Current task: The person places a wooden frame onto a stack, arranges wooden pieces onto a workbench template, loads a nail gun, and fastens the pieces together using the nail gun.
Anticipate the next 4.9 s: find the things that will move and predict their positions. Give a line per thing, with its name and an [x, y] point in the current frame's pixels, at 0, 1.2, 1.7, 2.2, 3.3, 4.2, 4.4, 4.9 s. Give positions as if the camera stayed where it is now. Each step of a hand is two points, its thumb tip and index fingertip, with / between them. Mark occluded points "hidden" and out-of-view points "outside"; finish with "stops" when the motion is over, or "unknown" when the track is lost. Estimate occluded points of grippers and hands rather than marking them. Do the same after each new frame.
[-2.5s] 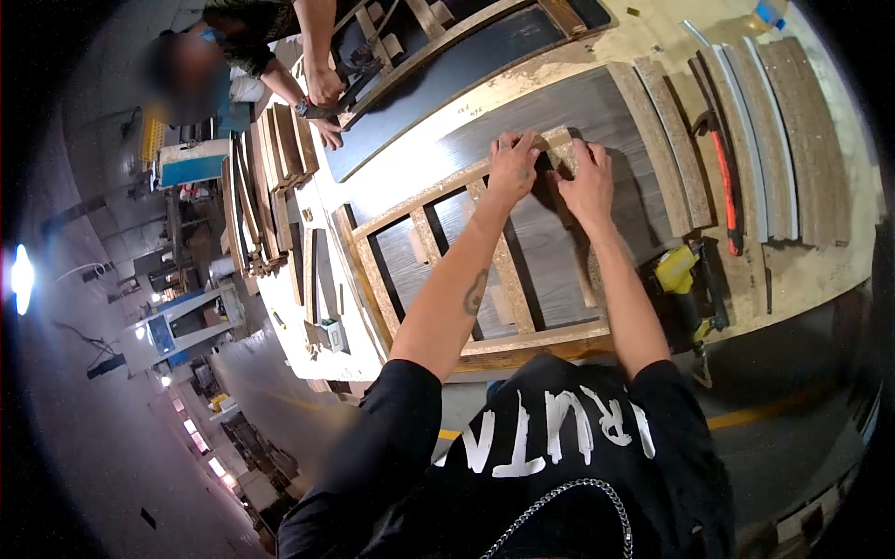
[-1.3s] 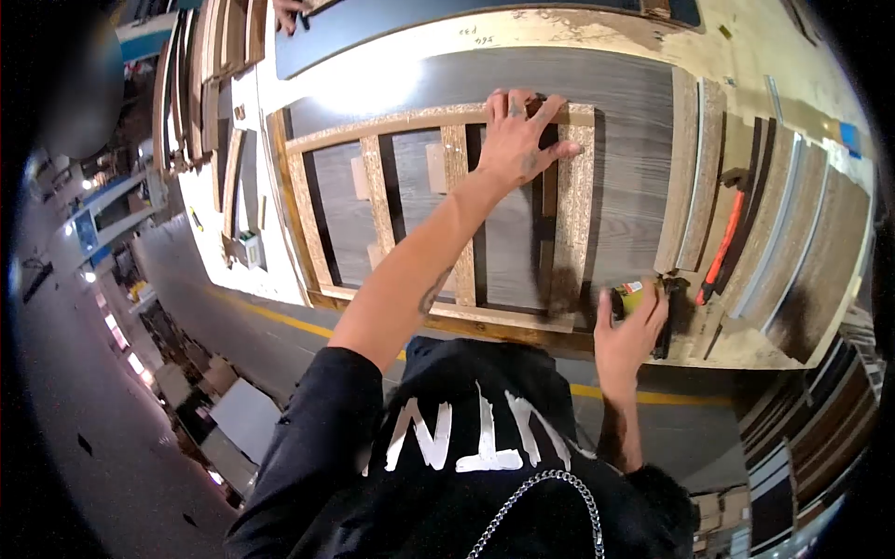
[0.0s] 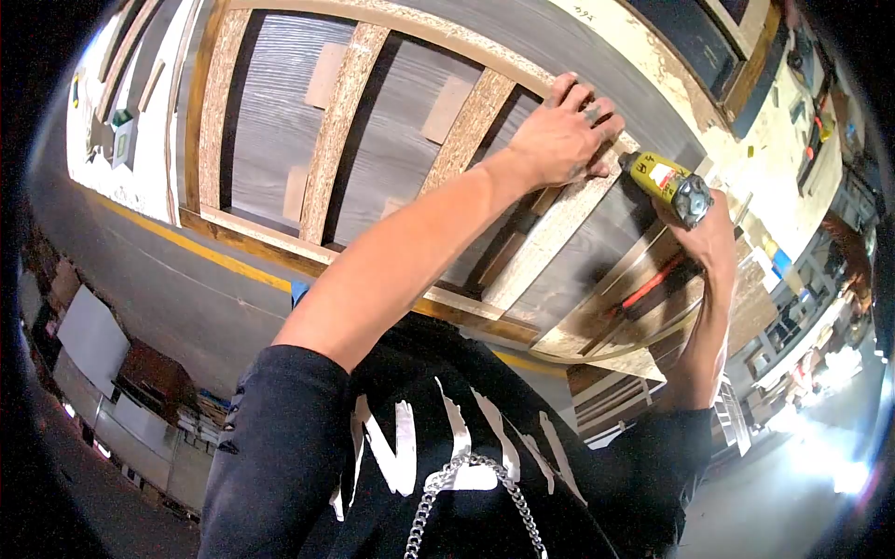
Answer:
yellow pneumatic nail gun: [668, 186] [656, 182] [656, 179] [664, 241] [629, 378] [516, 548] outside [351, 449]
left hand: [607, 165]/[619, 121] [611, 169]/[616, 110] [611, 172]/[611, 106] [531, 182]/[582, 138] [541, 399]/[564, 343] [333, 499]/[304, 460] [267, 505]/[252, 470] [73, 203]/[75, 192]
right hand: [663, 210]/[669, 193] [655, 216]/[662, 189] [652, 212]/[658, 185] [650, 248]/[660, 244] [628, 416]/[630, 398] outside outside [342, 549]/outside

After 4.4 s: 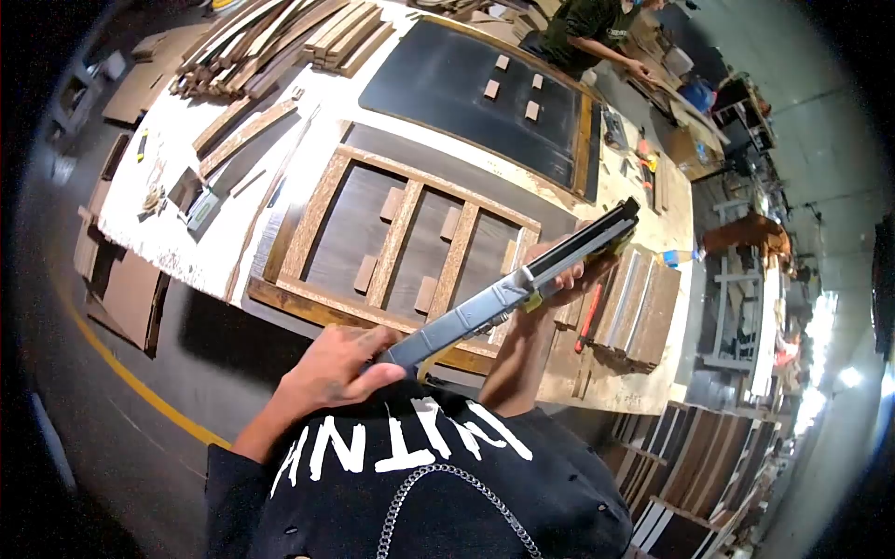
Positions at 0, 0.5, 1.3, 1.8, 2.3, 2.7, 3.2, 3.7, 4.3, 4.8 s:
yellow pneumatic nail gun: [559, 266] [439, 308] [370, 327] [337, 319] [301, 252] [330, 243] [323, 234] [326, 233] [339, 268] [311, 241]
strip of nails: hidden hidden hidden hidden [141, 160] [192, 206] [239, 208] hidden hidden hidden
left hand: [400, 365]/[386, 341] [176, 201]/[178, 197] [190, 198]/[206, 187] [181, 192]/[178, 189] [133, 184]/[126, 147] [172, 243]/[163, 222] [196, 268]/[210, 235] [180, 261]/[255, 213] [153, 130]/[205, 106] [166, 127]/[238, 103]
right hand: [613, 261]/[598, 223] [499, 278]/[506, 234] [408, 322]/[440, 285] [376, 313]/[403, 274] [370, 264]/[342, 220] [385, 278]/[337, 239] [379, 268]/[318, 234] [378, 271]/[312, 242] [412, 342]/[340, 310] [331, 260]/[314, 237]

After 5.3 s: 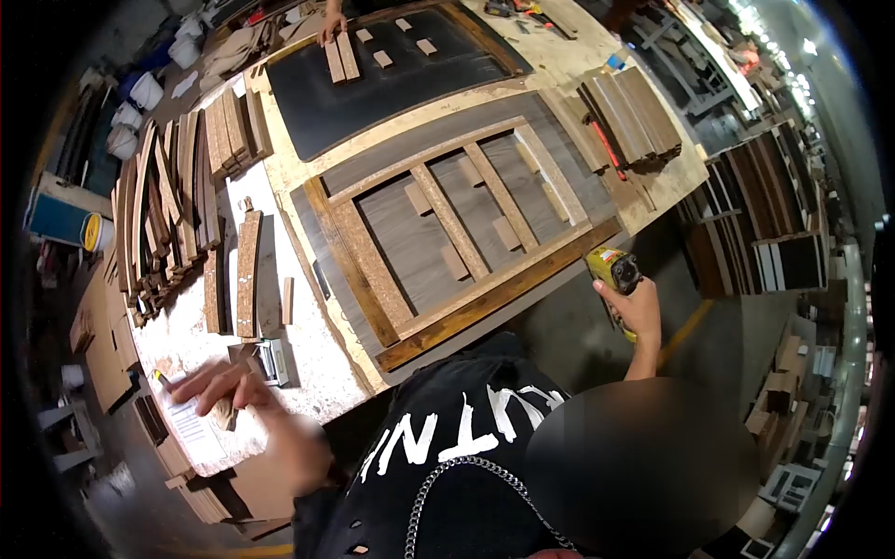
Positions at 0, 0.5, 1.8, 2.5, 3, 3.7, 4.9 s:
yellow pneumatic nail gun: [613, 273] [635, 208] [617, 174] [617, 174] [617, 174] [617, 174] [598, 122]
left hand: [235, 384]/[249, 337] [521, 244]/[506, 236] [511, 128]/[505, 116] [509, 126]/[504, 117] [509, 126]/[505, 117] [515, 126]/[507, 116] [529, 134]/[506, 118]
right hand: [598, 283]/[611, 291] [635, 217]/[639, 208] [521, 139]/[528, 123] [521, 138]/[528, 122] [520, 139]/[528, 122] [522, 139]/[529, 122] [596, 129]/[593, 127]

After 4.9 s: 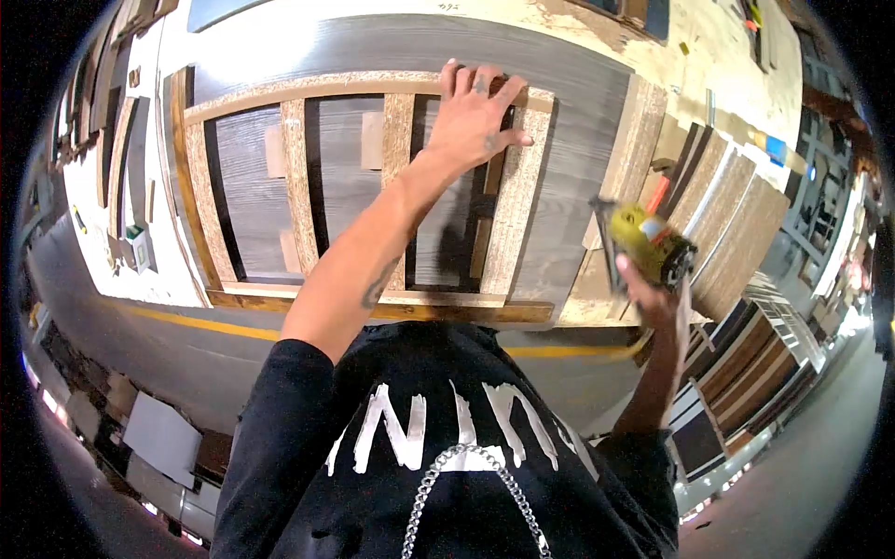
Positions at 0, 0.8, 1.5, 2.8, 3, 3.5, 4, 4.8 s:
yellow pneumatic nail gun: [643, 245] [591, 127] [581, 127] [579, 320] [557, 338] [542, 330] [536, 330] [543, 338]
left hand: [531, 139]/[520, 81] [506, 123]/[518, 79] [525, 133]/[506, 76] [480, 323]/[495, 280] [476, 327]/[493, 287] [476, 326]/[493, 299] [473, 321]/[495, 300] [472, 311]/[489, 289]
right hand: [619, 261]/[629, 238] [584, 161]/[599, 144] [577, 159]/[594, 144] [562, 344]/[572, 330] [541, 358]/[547, 353] [526, 342]/[528, 339] [521, 342]/[524, 341] [543, 349]/[541, 327]

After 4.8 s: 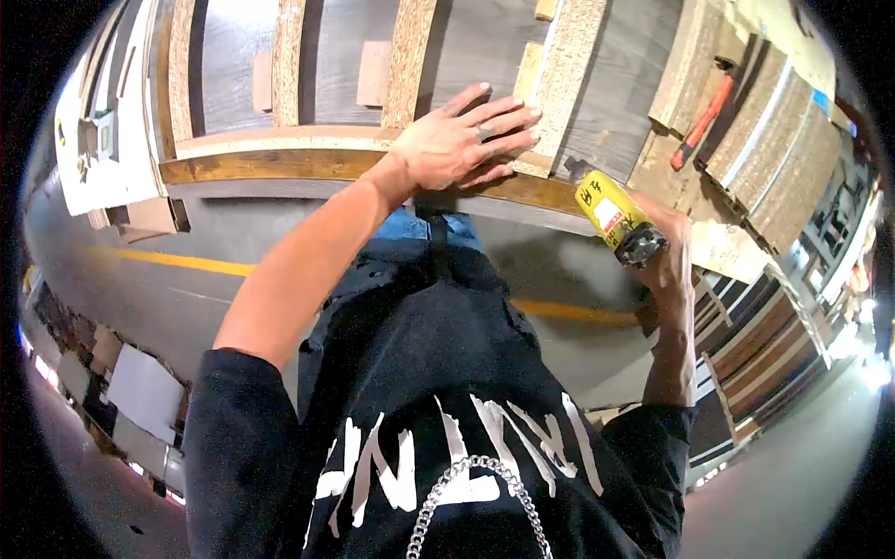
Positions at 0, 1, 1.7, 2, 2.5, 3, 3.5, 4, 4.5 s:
yellow pneumatic nail gun: [613, 212] [585, 195] [582, 195] [574, 191] [570, 189] [564, 184] [575, 262] [478, 252] [455, 484]
left hand: [508, 168]/[537, 134] [507, 167]/[536, 134] [508, 167]/[535, 129] [508, 166]/[525, 110] [509, 168]/[523, 110] [511, 168]/[527, 111] [386, 210]/[385, 178] [203, 27]/[199, 7] unknown
right hand: [614, 227]/[614, 190] [590, 214]/[588, 183] [587, 215]/[595, 198] [574, 211]/[584, 194] [569, 212]/[580, 191] [571, 213]/[577, 185] [550, 282]/[580, 269] [432, 277]/[484, 263] [368, 462]/[460, 446]

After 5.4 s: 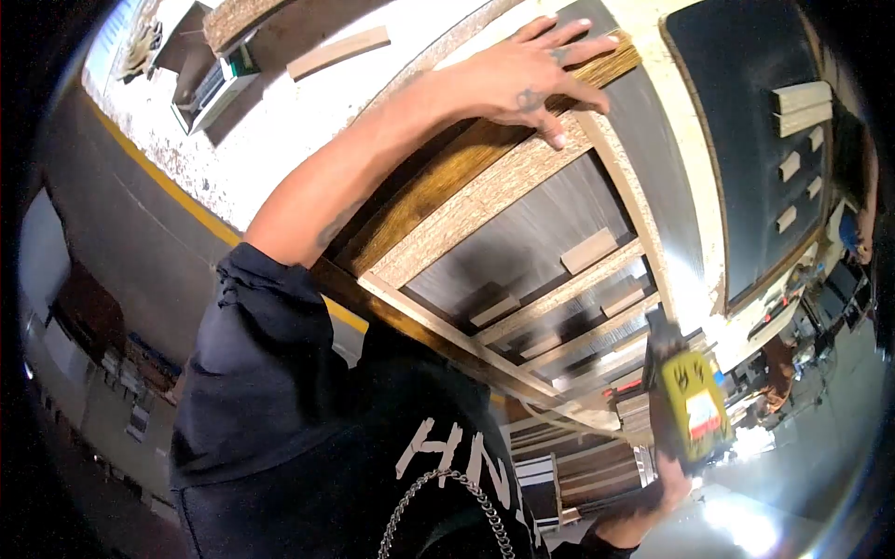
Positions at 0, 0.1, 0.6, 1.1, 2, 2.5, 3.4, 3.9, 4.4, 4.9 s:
yellow pneumatic nail gun: [689, 398] [688, 346] [654, 205] [649, 211] [644, 196] [644, 194] [498, 389] [474, 395] [474, 394] [460, 397]
left hand: [559, 146]/[605, 99] [561, 154]/[607, 100] [561, 145]/[609, 102] [549, 110]/[594, 92] [554, 118]/[606, 94] [558, 127]/[602, 91] [348, 285]/[359, 246] [354, 305]/[365, 261] [375, 290]/[392, 247] [375, 296]/[396, 249]
right hand: [647, 464]/[665, 437] [641, 402]/[682, 366] [627, 240]/[650, 216] [619, 226]/[644, 213] [611, 216]/[632, 197] [615, 242]/[643, 201] [479, 413]/[501, 388] [458, 416]/[476, 394] [454, 409]/[479, 400] [436, 409]/[463, 398]

